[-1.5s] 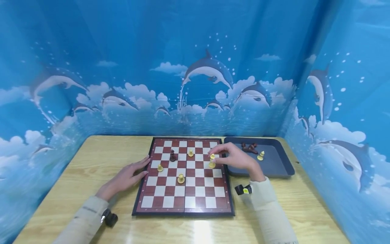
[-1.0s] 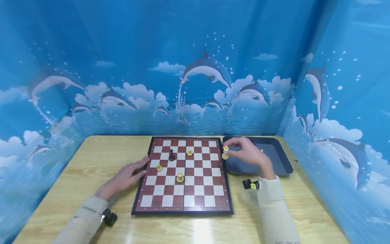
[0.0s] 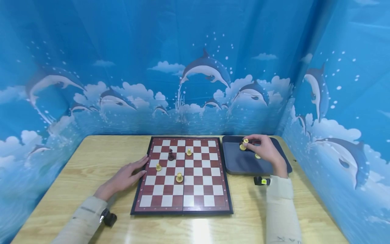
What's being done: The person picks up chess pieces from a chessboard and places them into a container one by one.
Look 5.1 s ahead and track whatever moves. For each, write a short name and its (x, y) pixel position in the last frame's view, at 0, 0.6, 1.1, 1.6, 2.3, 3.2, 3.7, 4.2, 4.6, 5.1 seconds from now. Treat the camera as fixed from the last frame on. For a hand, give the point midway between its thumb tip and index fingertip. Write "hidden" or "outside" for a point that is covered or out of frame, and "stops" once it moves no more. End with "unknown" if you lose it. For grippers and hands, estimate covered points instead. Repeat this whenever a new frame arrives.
right hand: (243, 143) (248, 140) (249, 143) (249, 145) (249, 145) (230, 145) (214, 149) (196, 150) (189, 150) (187, 153)

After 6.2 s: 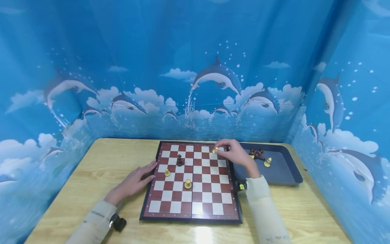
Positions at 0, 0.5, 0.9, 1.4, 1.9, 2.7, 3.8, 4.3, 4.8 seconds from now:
small cream pawn: (215, 150) (238, 148) (244, 147) (252, 149) (255, 152) (255, 165) stops
right hand: (214, 150) (237, 147) (244, 146) (250, 148) (254, 150) (255, 153) (234, 152) (210, 164) (193, 180)

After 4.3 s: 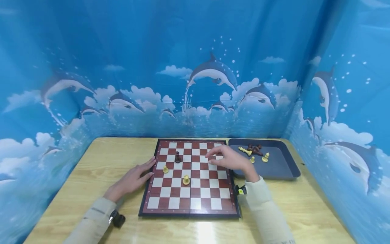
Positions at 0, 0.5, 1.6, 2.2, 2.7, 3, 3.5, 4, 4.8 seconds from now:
cream chess piece with wide base: (186, 180) (186, 180) (187, 179) (195, 167) (208, 156) (216, 150) (228, 146) (235, 144) (241, 143)
right hand: (207, 160) (190, 176) (184, 179) (192, 167) (207, 155) (214, 150) (227, 145) (234, 143) (241, 140)

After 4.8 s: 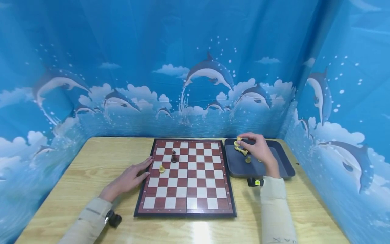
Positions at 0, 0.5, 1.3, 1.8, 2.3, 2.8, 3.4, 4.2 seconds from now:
cream chess piece with wide base: (238, 142) (239, 144) (239, 148) (240, 154) stops
right hand: (237, 140) (238, 143) (238, 147) (240, 148) (232, 147) (206, 151) (174, 155) (178, 148)

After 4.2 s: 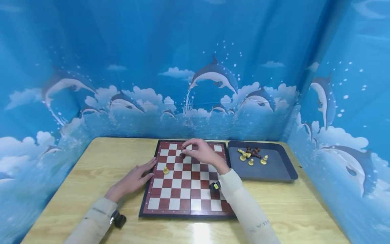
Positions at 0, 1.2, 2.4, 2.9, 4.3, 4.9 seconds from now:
dark brown chess piece: (183, 154) (246, 149) (257, 152) (257, 153) hidden hidden
right hand: (182, 149) (246, 144) (259, 150) (259, 152) (221, 150) (179, 163)

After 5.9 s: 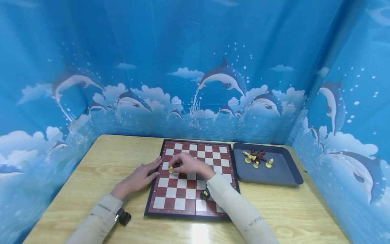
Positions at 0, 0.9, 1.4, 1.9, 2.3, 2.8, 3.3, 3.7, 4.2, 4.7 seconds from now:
small cream pawn: (171, 169) (168, 167) (175, 166) (183, 163) (197, 163) (222, 157) (245, 155) (261, 154) (269, 158) (267, 161)
right hand: (169, 170) (166, 165) (173, 165) (183, 163) (196, 161) (221, 156) (245, 154) (261, 153) (269, 157) (266, 160)

